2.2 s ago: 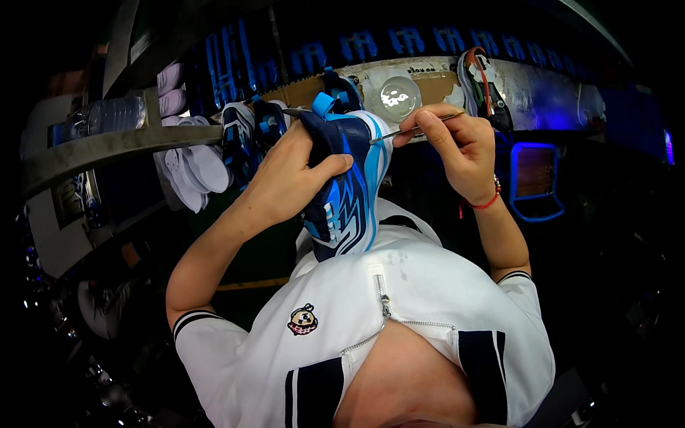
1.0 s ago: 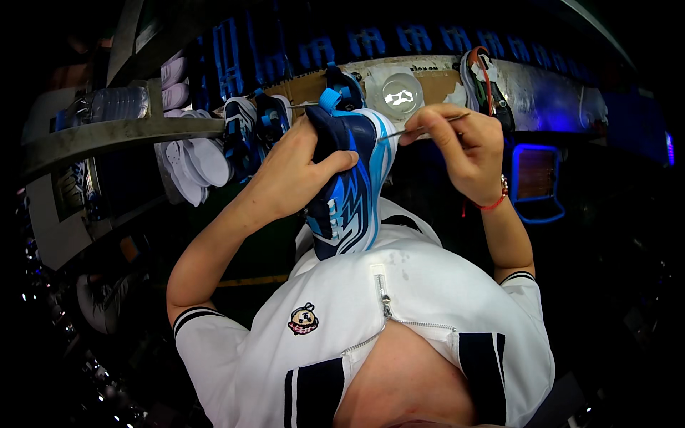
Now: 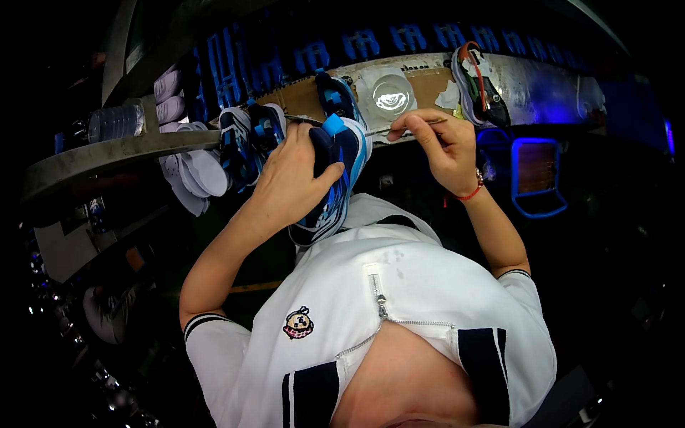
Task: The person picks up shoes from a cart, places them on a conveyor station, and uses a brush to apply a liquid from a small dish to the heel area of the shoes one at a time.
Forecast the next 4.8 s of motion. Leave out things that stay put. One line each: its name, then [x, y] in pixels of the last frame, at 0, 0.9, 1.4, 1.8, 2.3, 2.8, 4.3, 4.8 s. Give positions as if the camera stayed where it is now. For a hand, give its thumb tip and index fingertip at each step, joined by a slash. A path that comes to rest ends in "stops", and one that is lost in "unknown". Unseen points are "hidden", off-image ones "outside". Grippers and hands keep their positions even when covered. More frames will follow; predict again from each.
navy and blue sneaker: [332, 180] [324, 189] [323, 186] [322, 184] [327, 185] [325, 194] [309, 140] [315, 140]
thin brush: [407, 127] [375, 136] [406, 84] [396, 94] [383, 126] [375, 147] [445, 127] [443, 130]
left hand: [338, 166]/[313, 139] [339, 169]/[312, 138] [335, 166]/[309, 140] [334, 164]/[305, 136] [337, 165]/[308, 137] [334, 164]/[306, 136] [302, 118]/[280, 107] [280, 149]/[269, 114]
right hand: [409, 117]/[398, 121] [378, 138]/[379, 136] [409, 81]/[402, 86] [398, 89]/[395, 91] [387, 121]/[380, 124] [380, 150]/[378, 148] [453, 122]/[438, 121] [453, 126]/[439, 127]

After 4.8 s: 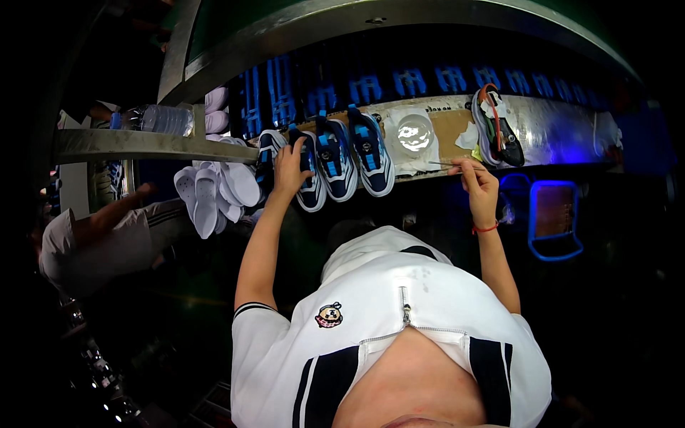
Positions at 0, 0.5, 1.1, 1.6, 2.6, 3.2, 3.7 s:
navy and blue sneaker: [371, 154] [371, 154] [371, 154] [368, 154] [361, 192] [374, 194] [372, 197]
thin brush: [456, 166] [458, 162] [455, 164] [455, 160] [421, 127] [410, 146] [408, 154]
left hand: [311, 174]/[305, 140] [318, 171]/[315, 138] [374, 118]/[337, 111] [370, 121]/[335, 109] [356, 163]/[341, 161] [376, 169]/[355, 154] [374, 171]/[349, 151]
right hand: [465, 162]/[453, 163] [464, 160]/[453, 158] [462, 162]/[453, 160] [463, 157]/[452, 157] [423, 123]/[420, 126] [413, 144]/[408, 145] [406, 157]/[407, 153]

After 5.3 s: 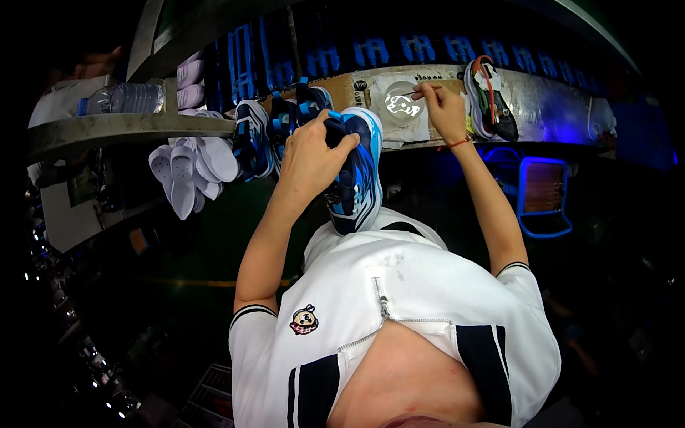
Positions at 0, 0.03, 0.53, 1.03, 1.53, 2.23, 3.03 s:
navy and blue sneaker: [354, 171] [354, 172] [356, 171] [356, 170] [347, 139] [354, 121] [350, 152]
thin brush: [418, 92] [421, 91] [402, 129] [399, 127] [453, 106] [450, 119] [409, 84]
left hand: [353, 136]/[334, 130] [353, 136]/[334, 130] [358, 137]/[337, 125] [359, 136]/[339, 127] [344, 98]/[323, 96] [331, 125]/[326, 95] [352, 169]/[324, 144]
right hand: [423, 88]/[417, 88] [427, 86]/[419, 86] [407, 124]/[399, 128] [402, 125]/[399, 128] [462, 102]/[446, 100] [462, 115]/[447, 119] [426, 72]/[411, 76]

